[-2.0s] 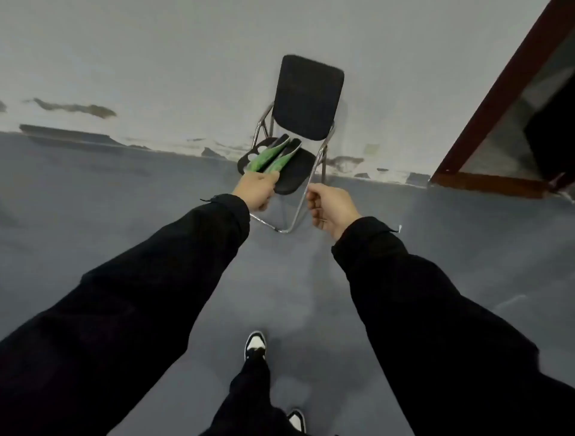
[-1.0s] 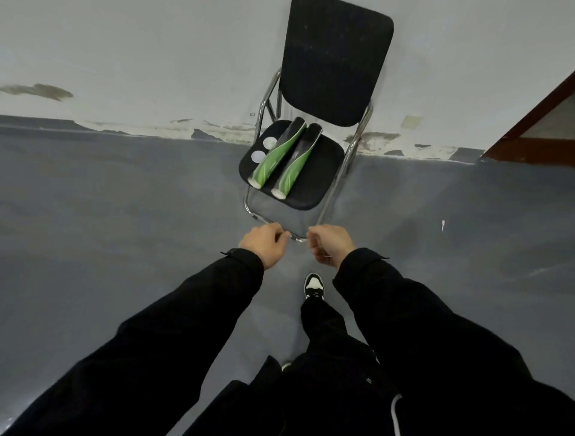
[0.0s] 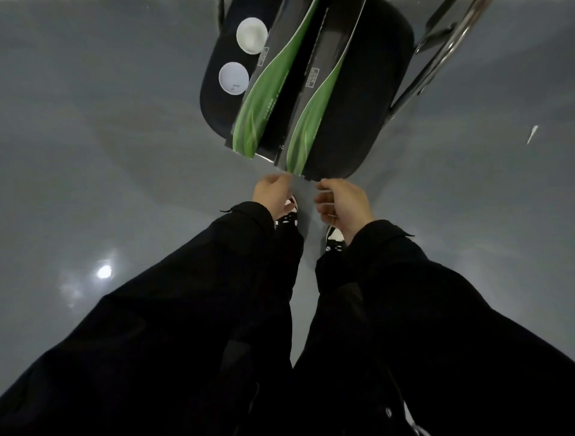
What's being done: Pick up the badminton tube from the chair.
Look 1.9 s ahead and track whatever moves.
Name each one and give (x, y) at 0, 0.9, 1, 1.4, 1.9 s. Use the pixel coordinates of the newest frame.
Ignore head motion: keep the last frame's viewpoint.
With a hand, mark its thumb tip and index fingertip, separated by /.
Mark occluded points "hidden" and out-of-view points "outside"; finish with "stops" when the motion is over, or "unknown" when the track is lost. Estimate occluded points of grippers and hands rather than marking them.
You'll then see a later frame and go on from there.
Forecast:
green and black shuttlecock tube: (322, 85) (347, 111) (356, 131) (272, 254) outside
left hand: (288, 181)/(291, 182) (298, 191)/(300, 198) (301, 212)/(303, 214) (241, 391)/outside outside
right hand: (322, 184)/(317, 190) (336, 203)/(332, 206) (348, 204)/(342, 210) (259, 332)/(253, 331) outside

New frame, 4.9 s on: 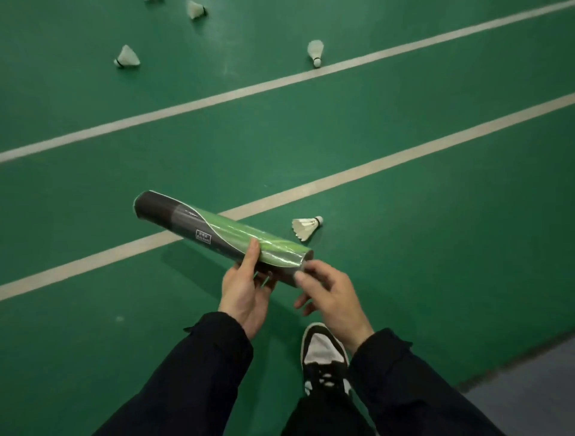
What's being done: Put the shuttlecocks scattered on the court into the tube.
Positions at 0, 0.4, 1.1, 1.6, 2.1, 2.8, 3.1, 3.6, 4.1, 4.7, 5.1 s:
green and black shuttlecock tube: (225, 237) (192, 203) (208, 66) outside outside outside outside (246, 3) outside outside outside
white shuttlecock: (306, 227) (306, 227) (358, 79) hidden hidden hidden hidden hidden hidden hidden hidden
white shuttlecock: (315, 52) (315, 52) (315, 52) (315, 52) (315, 52) (315, 52) (315, 52) (316, 52) outside hidden hidden
left hand: (257, 243)/(269, 251) (220, 210)/(228, 220) (243, 34)/(274, 92) outside outside outside outside outside/(270, 19) outside outside outside
right hand: (296, 274)/(291, 269) (297, 233)/(295, 214) (359, 34)/outside unknown

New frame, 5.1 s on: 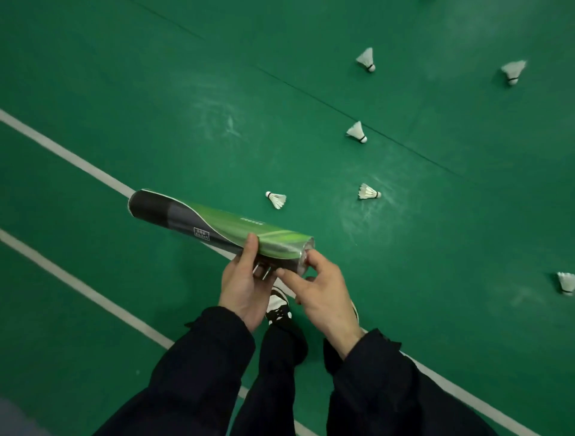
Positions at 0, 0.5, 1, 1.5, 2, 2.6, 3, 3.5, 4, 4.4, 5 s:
green and black shuttlecock tube: (222, 230) (207, 203) (216, 214) (250, 187) (359, 119) (349, 97) (346, 118) (378, 72) (363, 78) (362, 72) (340, 63)
white shuttlecock: (276, 200) (276, 200) (276, 200) (311, 204) hidden hidden hidden hidden hidden hidden hidden
white shuttlecock: (368, 192) (368, 192) (368, 192) (368, 192) (368, 192) (368, 192) (368, 192) (416, 116) (394, 99) hidden hidden
left hand: (251, 239)/(265, 242) (233, 200)/(241, 208) (232, 215)/(238, 219) (271, 190)/(280, 199) (389, 132)/(387, 159) (372, 113)/(363, 135) (355, 134)/(351, 145) (387, 81)/(388, 91) (375, 76)/(377, 88) (375, 76)/(378, 90) (358, 76)/(356, 85)
right hand: (278, 271)/(282, 256) (279, 203)/(272, 205) (267, 209)/(271, 205) (308, 215)/(308, 204) (399, 160)/(397, 155) (400, 142)/(394, 140) (372, 188)/(379, 188) (426, 114)/(427, 107) (403, 94)/(416, 96) (375, 98)/(379, 92) (377, 118)/(375, 113)

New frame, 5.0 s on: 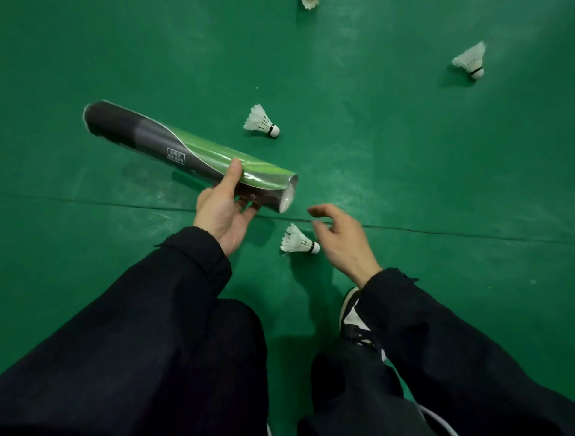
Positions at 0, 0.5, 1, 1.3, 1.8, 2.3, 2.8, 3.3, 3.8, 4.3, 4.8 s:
green and black shuttlecock tube: (190, 156) (201, 176) (218, 156) (173, 137) (150, 118) (136, 121) (297, 110) outside outside outside outside
white shuttlecock: (298, 241) (336, 184) hidden hidden hidden hidden hidden hidden hidden hidden hidden
white shuttlecock: (261, 121) (261, 121) (261, 121) (261, 121) (261, 121) (248, 98) hidden hidden hidden hidden hidden
left hand: (241, 166)/(248, 178) (235, 171)/(244, 181) (248, 157)/(264, 165) (204, 127)/(243, 145) (184, 108)/(208, 124) (158, 110)/(180, 124) (326, 107)/(355, 126) outside outside outside outside
right hand: (317, 217)/(309, 207) (331, 198)/(339, 186) (270, 211)/(268, 196) (245, 187)/(235, 187) (240, 120)/(234, 118) (251, 83)/(249, 82) (396, 202)/(384, 198) outside outside outside outside

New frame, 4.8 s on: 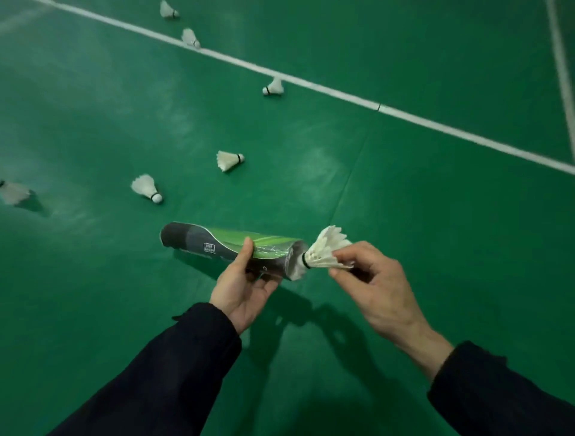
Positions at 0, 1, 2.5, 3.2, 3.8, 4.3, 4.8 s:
green and black shuttlecock tube: (234, 248) (86, 151) (35, 176) (91, 169) (85, 165) (74, 166) (86, 171)
white shuttlecock: (229, 160) (229, 160) (229, 160) (197, 140) hidden hidden hidden
left hand: (251, 239)/(267, 247) (102, 149)/(126, 160) (53, 165)/(84, 174) (99, 157)/(121, 166) (101, 156)/(126, 163) (95, 155)/(120, 165) (52, 157)/(77, 181)
right hand: (328, 270)/(327, 263) (136, 145)/(133, 152) (80, 177)/(76, 176) (198, 148)/(201, 148) (135, 177)/(129, 180) (127, 174)/(129, 182) (133, 161)/(132, 165)

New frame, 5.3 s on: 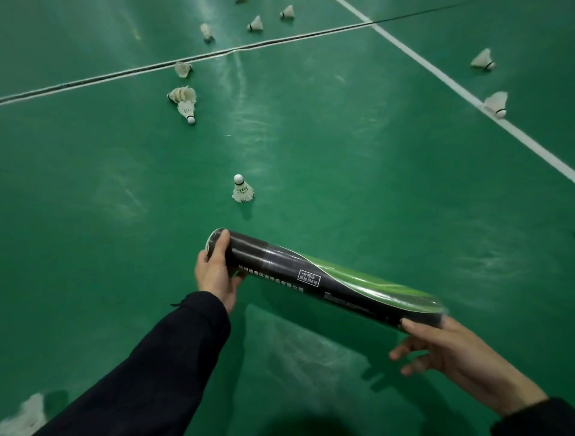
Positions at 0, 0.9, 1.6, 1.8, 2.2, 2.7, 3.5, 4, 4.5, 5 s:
green and black shuttlecock tube: (325, 280) (321, 280) (394, 202) (443, 206) (464, 193) (438, 195) (219, 193) (129, 236) (128, 249) (123, 256)
white shuttlecock: outside outside outside outside outside (554, 227) hidden hidden hidden hidden
white shuttlecock: (242, 189) (242, 189) (242, 189) (242, 189) (242, 189) (242, 189) (242, 189) (242, 189) (217, 176) (190, 199)
left hand: (229, 236)/(228, 243) (214, 249)/(224, 253) (419, 214)/(412, 215) (446, 207)/(443, 209) (468, 198)/(465, 199) (452, 191)/(445, 201) (224, 188)/(239, 192) (147, 225)/(155, 230) (131, 243)/(144, 243) (115, 252)/(133, 251)
right hand: (402, 344)/(384, 308) (399, 305)/(393, 293) (530, 276)/(500, 262) outside/(573, 262) outside (549, 243)/(551, 238) (290, 205)/(274, 196) (229, 187)/(233, 171) (219, 173)/(232, 174) (191, 202)/(173, 182)

